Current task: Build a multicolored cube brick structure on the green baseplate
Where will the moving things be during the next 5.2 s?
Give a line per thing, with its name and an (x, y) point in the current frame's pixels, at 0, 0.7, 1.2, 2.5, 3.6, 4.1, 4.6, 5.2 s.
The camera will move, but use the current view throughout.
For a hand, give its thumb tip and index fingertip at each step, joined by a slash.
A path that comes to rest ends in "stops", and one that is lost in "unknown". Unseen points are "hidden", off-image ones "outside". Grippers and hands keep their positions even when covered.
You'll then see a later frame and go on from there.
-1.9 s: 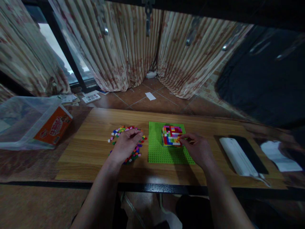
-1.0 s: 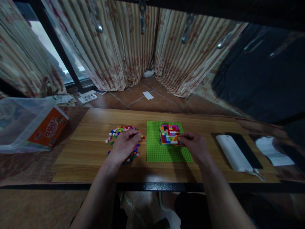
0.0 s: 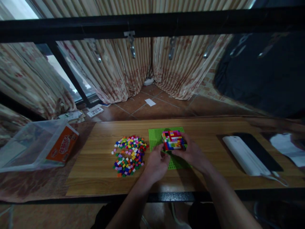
green baseplate with multicolored brick cube: (171, 146) (170, 144) (167, 143) (156, 138) (165, 145) (167, 142) stops
left hand: (168, 156)/(167, 146) (185, 169)/(172, 146) (182, 167)/(170, 145) (165, 154)/(155, 141) (167, 157)/(164, 143) (157, 162)/(161, 150) (134, 145)/(134, 136) (169, 147)/(172, 145)
right hand: (172, 150)/(178, 133) (170, 143)/(176, 130) (166, 142)/(173, 129) (154, 135)/(160, 124) (167, 137)/(172, 129) (118, 148)/(118, 146) (135, 147)/(132, 146) (171, 147)/(168, 143)

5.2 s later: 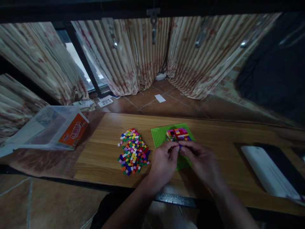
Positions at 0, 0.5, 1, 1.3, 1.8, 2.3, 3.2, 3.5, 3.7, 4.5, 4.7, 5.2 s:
small purple brick: (180, 146) (190, 142) (192, 142) (190, 142) (190, 142) (189, 141) hidden hidden hidden hidden hidden hidden
small pink brick: hidden hidden hidden hidden hidden hidden (182, 145) (192, 139) (197, 139) (189, 140) (189, 140) hidden
left hand: (178, 148)/(182, 147) (182, 147)/(184, 147) (182, 147)/(182, 148) (182, 147)/(182, 148) (182, 148)/(182, 148) (182, 147)/(182, 147) (184, 146)/(186, 145) (181, 144)/(182, 143) (178, 143)/(180, 142) stops
right hand: (181, 148)/(178, 143) (194, 144)/(189, 142) (195, 143)/(192, 142) (192, 142)/(191, 138) (192, 141)/(192, 136) (192, 141)/(192, 136) (183, 148)/(178, 143) (195, 141)/(192, 141) (200, 140)/(198, 140) (189, 141)/(190, 137) (188, 142)/(190, 137) (187, 145)/(188, 138)

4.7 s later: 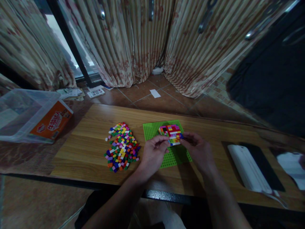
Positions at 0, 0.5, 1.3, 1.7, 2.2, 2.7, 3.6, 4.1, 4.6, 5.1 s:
green baseplate with multicolored brick cube: (168, 140) (169, 141) (175, 139) (177, 138) (173, 143) stops
small light pink brick: hidden hidden hidden hidden hidden (137, 161) (166, 142) (166, 141) (192, 133) (188, 137)
small green brick: hidden hidden hidden hidden hidden hidden (164, 140) (165, 140) (159, 135) (161, 138)
left hand: (169, 143)/(171, 140) (169, 142)/(169, 139) (185, 163)/(182, 148) (173, 148)/(175, 148) (138, 123)/(139, 123) (130, 121)/(130, 120) (167, 143)/(167, 144) (167, 140)/(167, 142) (160, 136)/(160, 137) (161, 139)/(162, 138)
right hand: (180, 139)/(182, 135) (178, 143)/(180, 136) (186, 140)/(188, 130) (172, 141)/(189, 123) (168, 147)/(183, 126) (142, 161)/(140, 158) (168, 143)/(166, 142) (167, 142)/(165, 142) (191, 134)/(190, 134) (190, 138)/(186, 139)

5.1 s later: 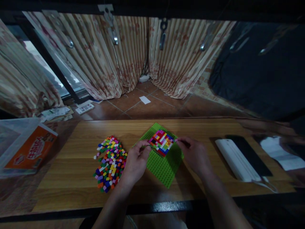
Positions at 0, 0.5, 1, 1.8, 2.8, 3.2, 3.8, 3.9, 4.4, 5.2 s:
right hand: (178, 141)/(175, 143) (175, 140)/(173, 141) (173, 140)/(172, 141) (161, 150)/(158, 147) (173, 143)/(174, 143) (171, 142)/(175, 142) (171, 142)/(172, 140) (171, 144)/(173, 141) (170, 137)/(169, 138) (167, 141)/(168, 135)

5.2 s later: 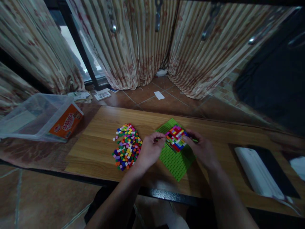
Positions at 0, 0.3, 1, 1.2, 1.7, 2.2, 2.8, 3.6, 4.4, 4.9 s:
left hand: (166, 139)/(167, 140) (168, 143)/(167, 134) (147, 127)/(148, 122) (138, 123)/(139, 120) (144, 126)/(145, 124) (147, 126)/(146, 124) (151, 127)/(150, 125) (153, 127)/(150, 125) (151, 127)/(149, 125) (142, 124)/(141, 122)
right hand: (183, 136)/(184, 131) (183, 136)/(182, 132) (170, 144)/(167, 140) (145, 158)/(141, 157) (141, 158)/(139, 158) (161, 146)/(157, 144) (188, 138)/(186, 137) (185, 137)/(187, 136) (191, 135)/(194, 131) (172, 145)/(171, 143)

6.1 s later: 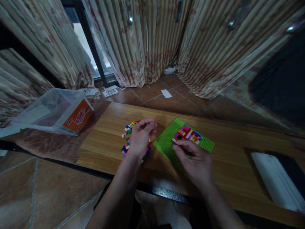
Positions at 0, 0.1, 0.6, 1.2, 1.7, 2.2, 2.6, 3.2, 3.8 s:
small red brick: hidden hidden hidden hidden hidden hidden hidden (146, 150) (200, 136)
left hand: (157, 124)/(155, 122) (157, 124)/(155, 122) (159, 124)/(157, 122) (161, 125)/(159, 123) (168, 130)/(167, 129) (158, 123)/(157, 121) (134, 118)/(134, 115) (136, 118)/(136, 116) (148, 121)/(146, 119)
right hand: (175, 146)/(174, 145) (191, 142)/(191, 139) (201, 142)/(200, 141) (197, 139)/(198, 136) (198, 140)/(197, 137) (214, 134)/(211, 133) (156, 153)/(151, 151) (149, 151)/(145, 152) (202, 137)/(199, 135)

